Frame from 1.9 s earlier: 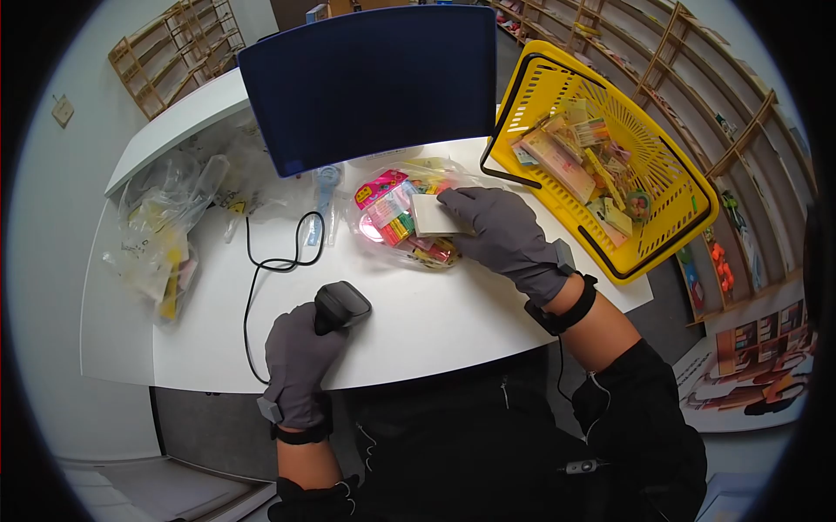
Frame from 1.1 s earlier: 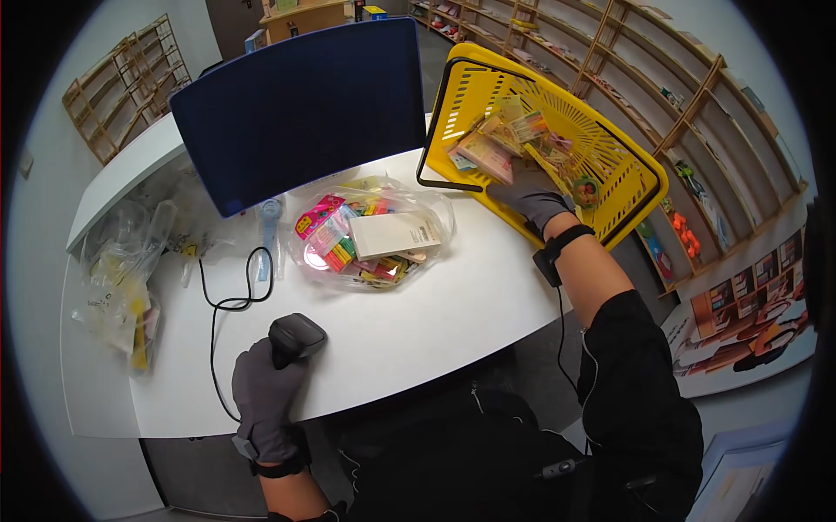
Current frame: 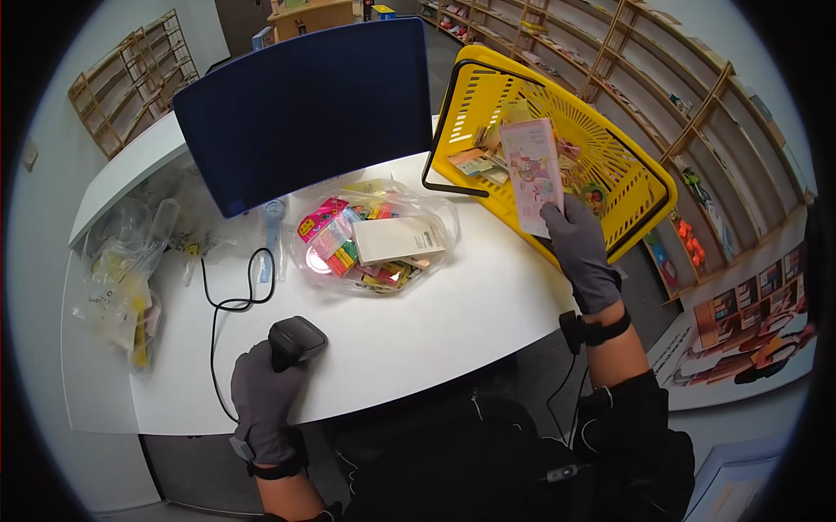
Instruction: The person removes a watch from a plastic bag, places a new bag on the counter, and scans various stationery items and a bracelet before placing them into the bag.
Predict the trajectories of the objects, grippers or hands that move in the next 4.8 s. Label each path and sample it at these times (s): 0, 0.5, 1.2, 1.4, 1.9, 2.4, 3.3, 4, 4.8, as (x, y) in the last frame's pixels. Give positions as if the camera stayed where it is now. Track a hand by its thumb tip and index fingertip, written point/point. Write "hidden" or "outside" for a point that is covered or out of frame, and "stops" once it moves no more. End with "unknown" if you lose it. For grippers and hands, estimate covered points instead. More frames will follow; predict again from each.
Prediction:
black barcode scanner: (294, 343) (297, 343) (359, 346) (375, 344) (339, 337) (255, 335) (201, 374) stops
clear thank-you plastic bag: (371, 238) (371, 238) (371, 238) (371, 238) (371, 238) (371, 238) (371, 238) (352, 241) (346, 226)
pink cartoon pencil case: (533, 176) (459, 275) (440, 298) (439, 298) (437, 299) (437, 299) (407, 200) (350, 238) (353, 207)
left hand: (301, 361)/(287, 357) (302, 360)/(286, 354) (366, 369)/(350, 344) (378, 367)/(364, 341) (343, 365)/(329, 351) (259, 359)/(248, 349) (294, 237)/(275, 225) (298, 198)/(306, 170) (226, 162)/(241, 137)
right hand: (545, 210)/(544, 205) (474, 311)/(460, 300) (462, 335)/(453, 321) (462, 334)/(453, 322) (463, 336)/(455, 322) (465, 333)/(457, 316) (455, 255)/(448, 230) (380, 258)/(364, 226) (438, 117)/(424, 151)

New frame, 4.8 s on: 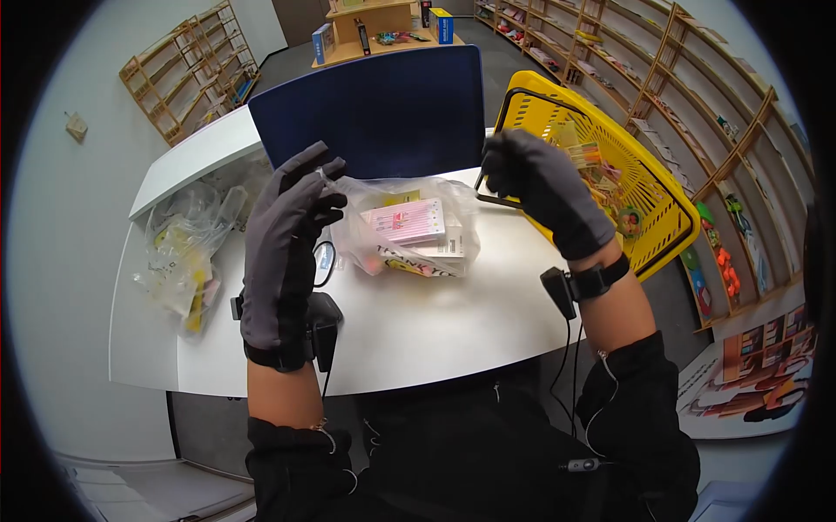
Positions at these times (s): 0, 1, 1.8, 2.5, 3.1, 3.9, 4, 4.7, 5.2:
black barcode scanner: (325, 311) (325, 311) (315, 312) (315, 334) (414, 353) (352, 334) stops
clear thank-you plastic bag: (408, 232) (426, 230) (413, 231) stops
slim yellow box: hidden (595, 186) (595, 186) (509, 293) (468, 324) (471, 282) (466, 216) (436, 238) (436, 238)
left hand: (315, 175)/(324, 151) (325, 217)/(335, 188) (310, 331)/(292, 306) (330, 351)/(320, 336) (412, 369)/(402, 353) (353, 349)/(341, 343) stops
right hand: (489, 146)/(476, 172) (492, 195)/(481, 205) (582, 199)/(584, 197) (506, 292)/(492, 277) (462, 334)/(449, 314) (457, 304)/(439, 275) (448, 254)/(430, 217) (426, 220)/(412, 198) (549, 183)/(547, 163)

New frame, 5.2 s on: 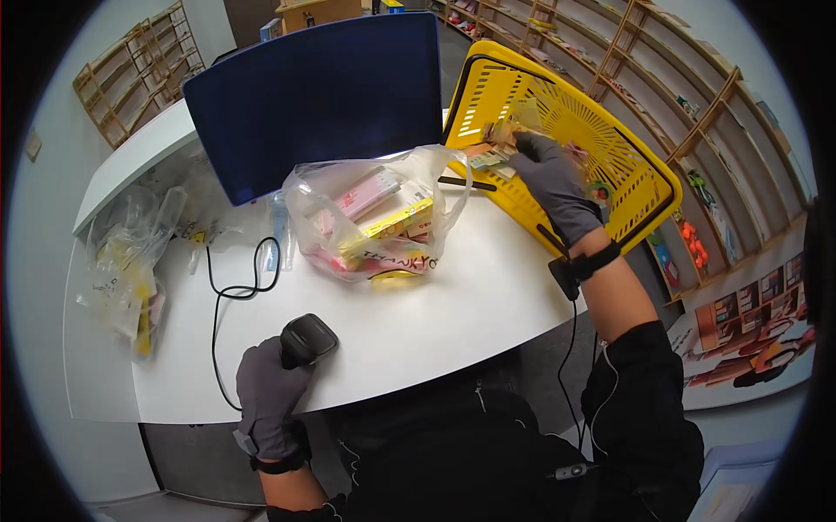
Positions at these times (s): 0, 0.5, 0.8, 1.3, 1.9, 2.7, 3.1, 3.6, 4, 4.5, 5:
black barcode scanner: (307, 341) (308, 342) (307, 342) (307, 342) (392, 359) (307, 340) (292, 338) stops
small pink and teal packet: (481, 157) (474, 153) (500, 140) (504, 261) (442, 314) stops
left hand: (311, 359)/(294, 356) (311, 363)/(294, 351) (310, 363)/(294, 351) (312, 359)/(295, 354) (393, 373)/(376, 359) (316, 362)/(302, 352) (297, 355)/(284, 345) stops
right hand: (514, 157)/(511, 136) (486, 168)/(481, 151) (510, 150)/(506, 140) (521, 266)/(513, 264) (464, 315)/(455, 299) stops

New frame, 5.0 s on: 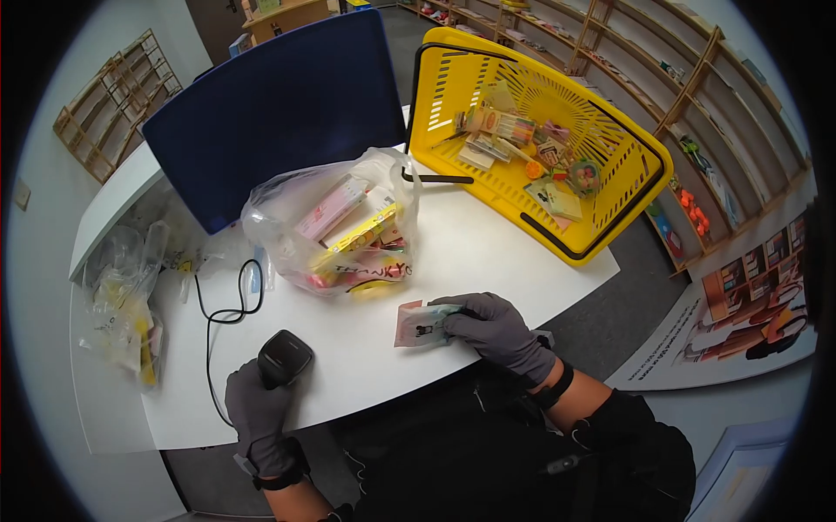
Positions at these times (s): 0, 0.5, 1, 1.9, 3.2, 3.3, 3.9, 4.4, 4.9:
black barcode scanner: (283, 359) (283, 358) (285, 358) (283, 356) (337, 376) (357, 377) (317, 363) (291, 355) (291, 355)
small pink and teal packet: (425, 325) (295, 187) (290, 238) (290, 238) (290, 238) (290, 238) (290, 238) (290, 238) hidden
bead bracelet with white card: hidden hidden hidden (521, 144) (444, 288) (429, 302) (421, 295) (320, 195) (306, 235)
left hand: (291, 375)/(275, 370) (289, 374)/(274, 374) (291, 377)/(274, 373) (290, 373)/(273, 365) (343, 391)/(321, 379) (359, 392)/(336, 379) (327, 383)/(311, 373) (298, 376)/(282, 365) (295, 377)/(280, 371)
right hand: (446, 322)/(434, 305) (342, 198)/(320, 181) (352, 235)/(333, 219) (506, 156)/(511, 143) (469, 298)/(463, 304) (456, 313)/(452, 319) (445, 303)/(439, 309) (323, 210)/(334, 201) (328, 236)/(317, 221)

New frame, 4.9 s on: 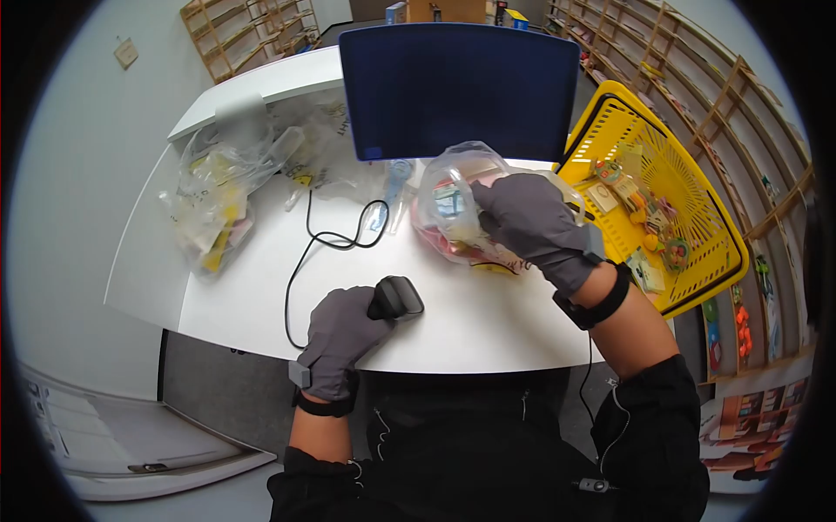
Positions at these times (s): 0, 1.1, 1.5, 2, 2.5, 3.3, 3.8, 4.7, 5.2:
black barcode scanner: (395, 299) (510, 303) (365, 313) (361, 316) (358, 285) (369, 226) (386, 221) hidden hidden
clear thank-you plastic bag: (464, 211) (464, 211) (464, 211) (464, 211) (464, 211) (464, 211) (464, 211) (498, 211) (499, 199)
bead bracelet with white card: (455, 201) (482, 202) (454, 205) (464, 203) (464, 203) (464, 203) (464, 203) hidden hidden
left hand: (389, 319)/(374, 309) (445, 316)/(432, 302) (368, 322)/(354, 313) (350, 323)/(333, 315) (352, 309)/(335, 301) (351, 304)/(336, 299) (344, 302)/(336, 294) (472, 172)/(458, 196) (457, 120)/(483, 145)
right hand: (487, 209)/(481, 193) (513, 178)/(501, 133) (485, 173)/(460, 147) (503, 225)/(500, 173) (573, 325)/(574, 300) (567, 306)/(563, 288) (673, 293)/(659, 286) (568, 172)/(563, 200) (572, 133)/(559, 162)

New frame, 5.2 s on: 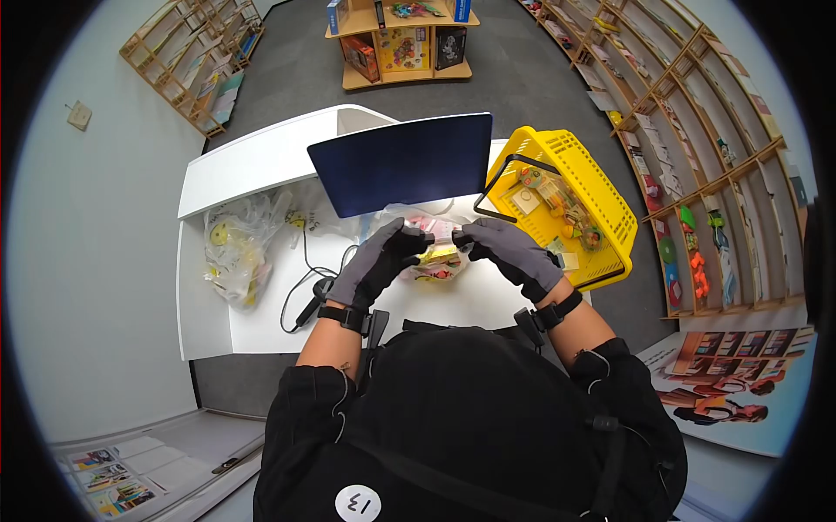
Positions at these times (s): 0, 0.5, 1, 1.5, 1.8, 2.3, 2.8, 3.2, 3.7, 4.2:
clear thank-you plastic bag: (434, 245) (439, 243) (444, 231) (384, 277) (273, 293) (239, 327) (249, 307) (234, 311) (232, 310) (255, 306)
left hand: (399, 224)/(417, 229) (405, 216)/(430, 228) (416, 226)/(442, 235) (337, 245)/(352, 218) (184, 291)/(208, 263) (185, 305)/(193, 299) (194, 287)/(201, 281) (167, 303)/(173, 297) (174, 301)/(179, 297) (226, 316)/(223, 309)
right hand: (466, 226)/(460, 240) (469, 221)/(461, 236) (445, 271)/(444, 255) (503, 248)/(489, 245) (507, 248)/(501, 257) (514, 245)/(508, 254) (519, 248)/(512, 257) (527, 251)/(521, 259) (522, 252)/(516, 260) (518, 255)/(512, 265)

